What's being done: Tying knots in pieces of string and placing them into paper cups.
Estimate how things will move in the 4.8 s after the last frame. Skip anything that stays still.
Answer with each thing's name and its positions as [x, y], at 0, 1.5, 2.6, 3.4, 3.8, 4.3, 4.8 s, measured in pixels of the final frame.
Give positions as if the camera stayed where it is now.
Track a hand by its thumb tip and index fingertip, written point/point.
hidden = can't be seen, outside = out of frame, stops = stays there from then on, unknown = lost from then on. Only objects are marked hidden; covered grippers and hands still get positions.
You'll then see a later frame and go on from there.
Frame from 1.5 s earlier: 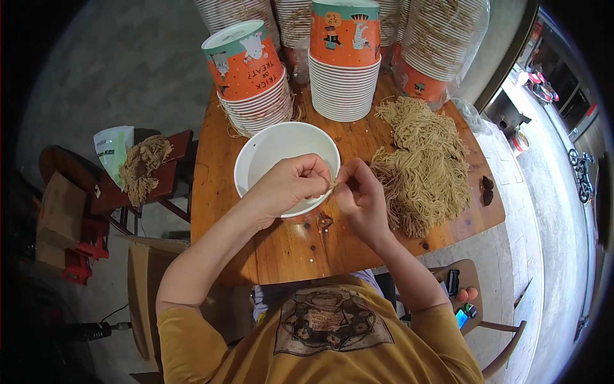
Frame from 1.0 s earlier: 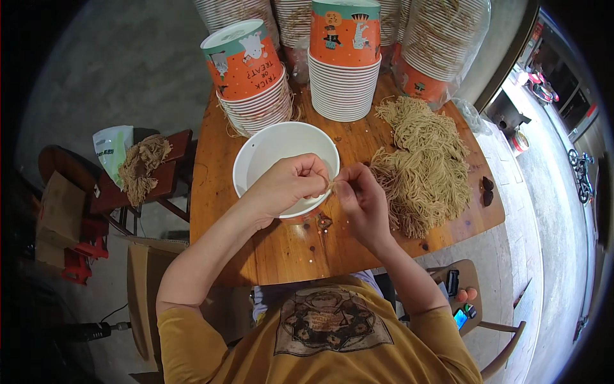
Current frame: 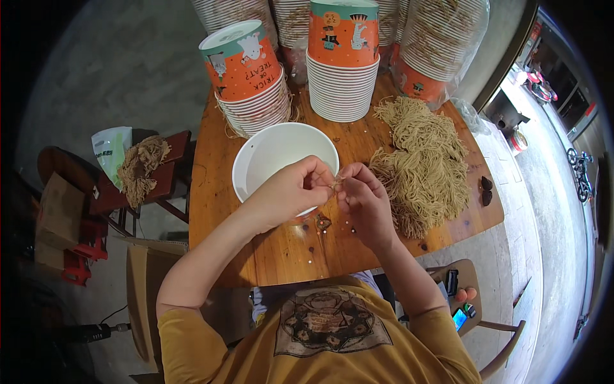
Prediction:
left hand: [325, 191]/[327, 186] [326, 188]/[325, 186] [327, 185]/[327, 183] stops

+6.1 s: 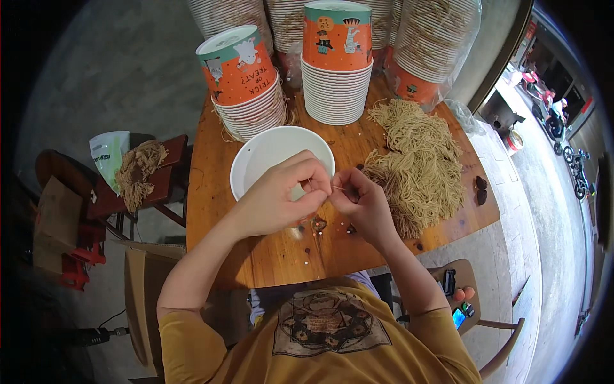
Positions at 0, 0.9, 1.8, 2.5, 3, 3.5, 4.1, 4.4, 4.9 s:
piece of tan twine: [334, 188] [323, 175] [334, 173] [339, 172] [336, 171] [344, 170] [339, 172] [324, 188] [315, 193]
left hand: [317, 186]/[318, 185] [312, 175]/[313, 177] [328, 180]/[329, 184] [332, 180]/[331, 184] [331, 180]/[331, 183] [325, 178]/[329, 180] [319, 191]/[322, 183] [317, 188]/[316, 176] [314, 191]/[317, 174]
right hand: [329, 192]/[335, 189] [340, 194]/[345, 194] [339, 186]/[345, 177] [338, 189]/[340, 191] [334, 190]/[336, 186] [325, 212]/[330, 208] [335, 186]/[338, 166] [332, 185]/[335, 178] [327, 190]/[334, 186]

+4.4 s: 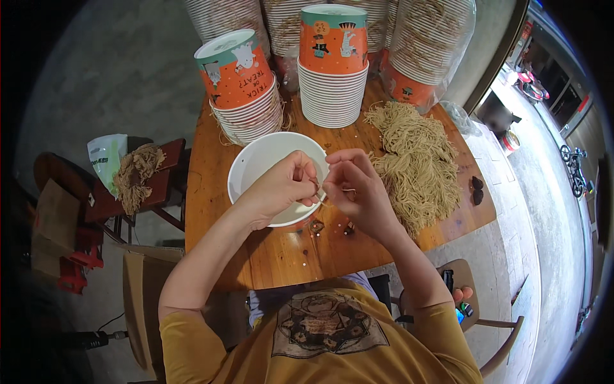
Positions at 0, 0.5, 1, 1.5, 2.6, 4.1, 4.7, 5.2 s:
left hand: [314, 190]/[313, 178] [311, 193]/[314, 176] [318, 198]/[319, 188] [315, 195]/[309, 191] [320, 193]/[320, 184] [323, 188]/[319, 169] [322, 188]/[315, 168] [322, 190]/[316, 162]
right hand: [329, 186]/[332, 180] [324, 191]/[331, 188] [323, 187]/[329, 189] [324, 189]/[330, 189] [325, 195]/[332, 190] [331, 190]/[335, 186] [342, 198]/[337, 184] [337, 191]/[334, 180]

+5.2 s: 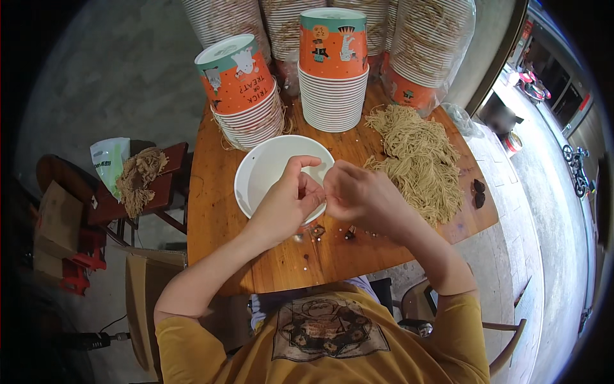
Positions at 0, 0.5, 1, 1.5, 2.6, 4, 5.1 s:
left hand: [322, 195]/[317, 168] [322, 192]/[319, 173] [322, 195]/[322, 175] [316, 198]/[315, 195] [321, 196]/[315, 195] [315, 196]/[315, 190] [309, 190]/[306, 186]
right hand: [337, 197]/[335, 186] [335, 193]/[337, 193] [333, 198]/[337, 197] [333, 199]/[338, 200] [331, 207]/[335, 205] [328, 203]/[335, 192] [335, 216]/[339, 207]

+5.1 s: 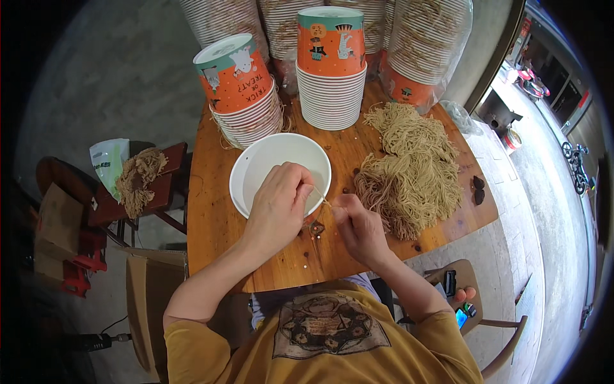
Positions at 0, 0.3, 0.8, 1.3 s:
piece of tan twine: [323, 199] [324, 203] [331, 211] hidden
left hand: [307, 186]/[305, 183] [302, 193]/[306, 186] [323, 226]/[328, 211] [306, 233]/[317, 211]
right hand: [334, 213]/[337, 204] [339, 210]/[340, 208] [335, 221]/[340, 214] [320, 253]/[318, 244]

